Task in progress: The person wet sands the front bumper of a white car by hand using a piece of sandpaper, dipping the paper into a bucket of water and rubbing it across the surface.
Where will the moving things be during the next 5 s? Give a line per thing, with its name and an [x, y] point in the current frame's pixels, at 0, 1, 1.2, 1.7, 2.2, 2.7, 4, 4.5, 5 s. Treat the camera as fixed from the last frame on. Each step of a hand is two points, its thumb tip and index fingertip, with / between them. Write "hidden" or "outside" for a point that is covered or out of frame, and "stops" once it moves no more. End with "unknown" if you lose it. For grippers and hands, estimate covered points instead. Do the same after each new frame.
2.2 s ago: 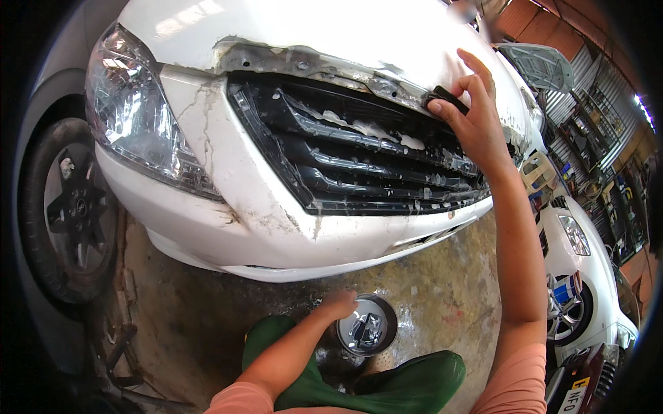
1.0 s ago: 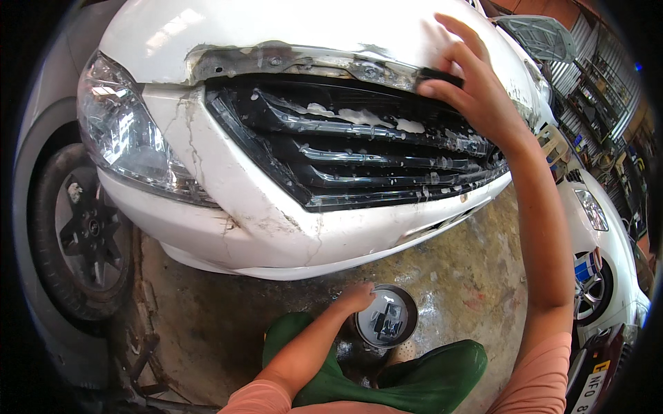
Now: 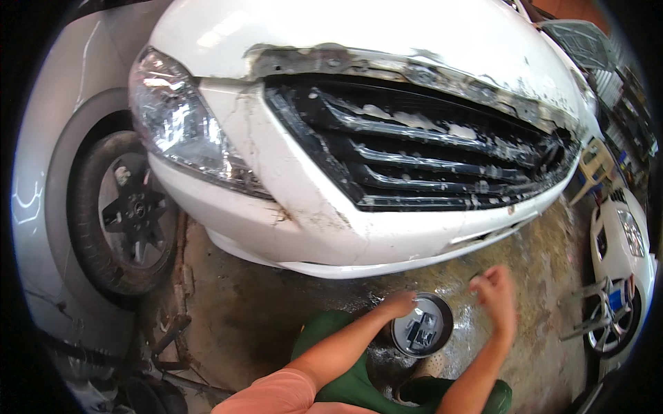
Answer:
black folded sandpaper: [478, 278] [445, 321] [436, 311] [302, 289] [198, 81] [221, 64] [213, 77] [214, 74] [220, 72]
left hand: [416, 304]/[412, 300] [452, 312]/[455, 317] [442, 311]/[437, 314] [305, 292]/[301, 285] [211, 78]/[203, 81] [236, 68]/[220, 76] [228, 73]/[215, 84] [232, 70]/[217, 79] [236, 74]/[219, 81]
right hand: [476, 280]/[486, 277] [443, 321]/[445, 319] [454, 317]/[461, 310] [437, 300]/[442, 300] [442, 292]/[439, 302] stops

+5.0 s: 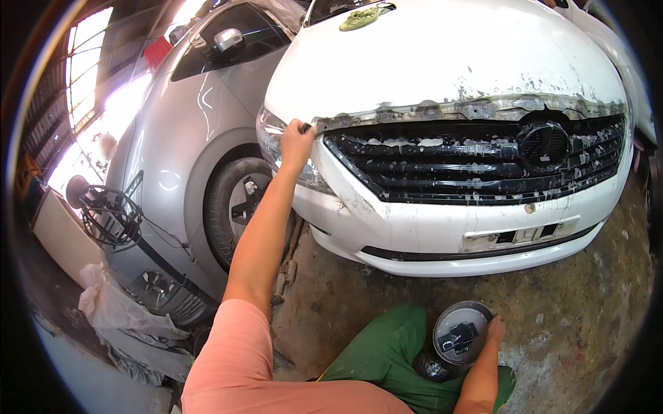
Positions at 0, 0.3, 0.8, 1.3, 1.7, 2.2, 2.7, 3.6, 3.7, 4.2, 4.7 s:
black folded sandpaper: [306, 128] [306, 132] [300, 137] [290, 136] [301, 138] [302, 137] [290, 134] [305, 124] [317, 121] [321, 120] [314, 119]
left hand: [314, 129]/[306, 133] [314, 129]/[307, 134] [309, 133]/[305, 136] [299, 132]/[298, 136] [305, 129]/[304, 134] [306, 129]/[304, 134] [298, 127]/[296, 134] [316, 125]/[308, 122] [326, 120]/[316, 116] [331, 122]/[320, 115] [325, 123]/[315, 115]

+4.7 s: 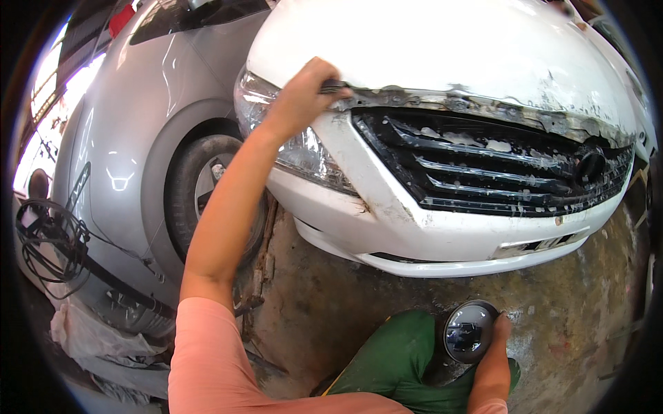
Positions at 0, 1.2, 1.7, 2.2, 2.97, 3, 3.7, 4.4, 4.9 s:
black folded sandpaper: [333, 87] [316, 93] [301, 95] [294, 102] [305, 108] [300, 105] [277, 99] [288, 105] [319, 114]
left hand: [348, 95]/[333, 82] [330, 100]/[315, 101] [319, 96]/[308, 101] [303, 96]/[296, 101] [309, 97]/[301, 104] [307, 97]/[299, 103] [289, 93]/[283, 102] [296, 95]/[292, 106] [332, 106]/[321, 114]

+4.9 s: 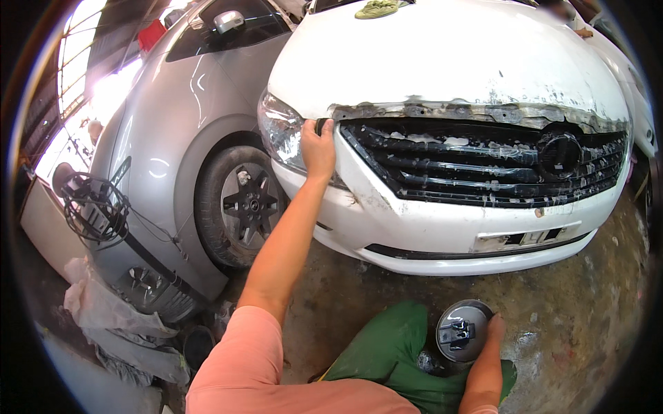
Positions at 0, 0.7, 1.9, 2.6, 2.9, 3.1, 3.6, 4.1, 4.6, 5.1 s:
left hand: [329, 120]/[322, 126] [349, 147]/[325, 121] [499, 306]/[499, 303] [405, 333]/[411, 323] [482, 404]/[490, 398] [487, 411]/[491, 406] [482, 388]/[494, 390] [472, 379]/[484, 392] [461, 377]/[469, 395] [464, 358]/[464, 376]
right hand: [497, 314]/[494, 321] [497, 311]/[495, 319] [499, 303]/[493, 301] [501, 310]/[503, 313] [494, 310]/[499, 308] [494, 311]/[498, 308] [495, 310]/[498, 306] [492, 304]/[497, 301] [492, 304]/[494, 299] [494, 313]/[496, 311]

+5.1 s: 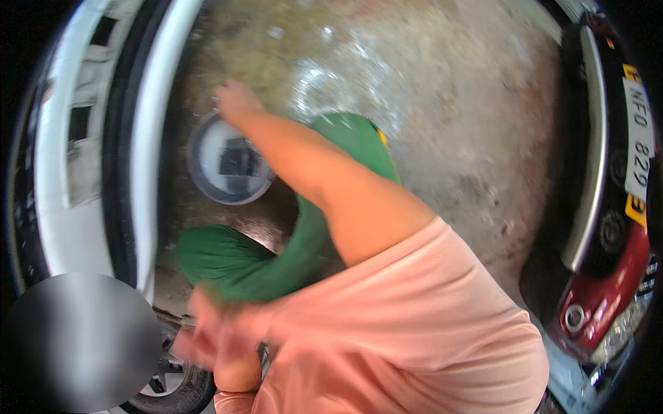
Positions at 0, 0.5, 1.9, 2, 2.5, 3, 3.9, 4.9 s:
black folded sandpaper: hidden hidden [188, 200] [199, 213] [150, 402] hidden hidden hidden
left hand: [193, 335]/[233, 325] [248, 179]/[247, 182] [190, 212]/[187, 204] [206, 230]/[207, 224] [136, 409]/[148, 388] unknown
right hand: [218, 102]/[218, 98] [237, 153]/[236, 151] [183, 195]/[188, 188] [195, 214]/[197, 213] outside/[155, 404] unknown

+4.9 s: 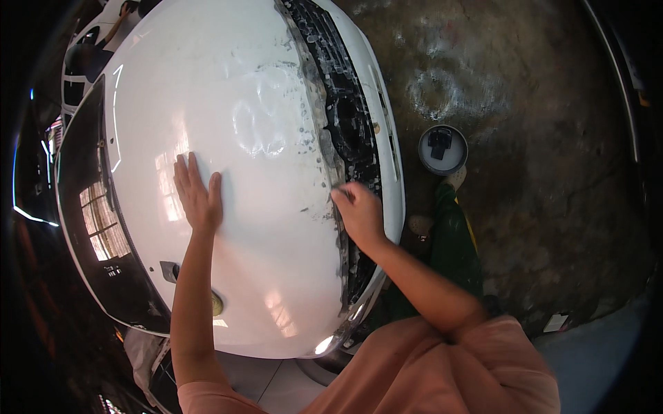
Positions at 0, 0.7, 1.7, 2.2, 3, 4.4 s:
black folded sandpaper: [341, 191] hidden [335, 158] [346, 181] [344, 156] [355, 231]
right hand: [335, 192]/[340, 193] [329, 161]/[335, 161] [334, 158]/[339, 159] [343, 182]/[348, 181] [342, 160]/[346, 160] [349, 231]/[354, 229]

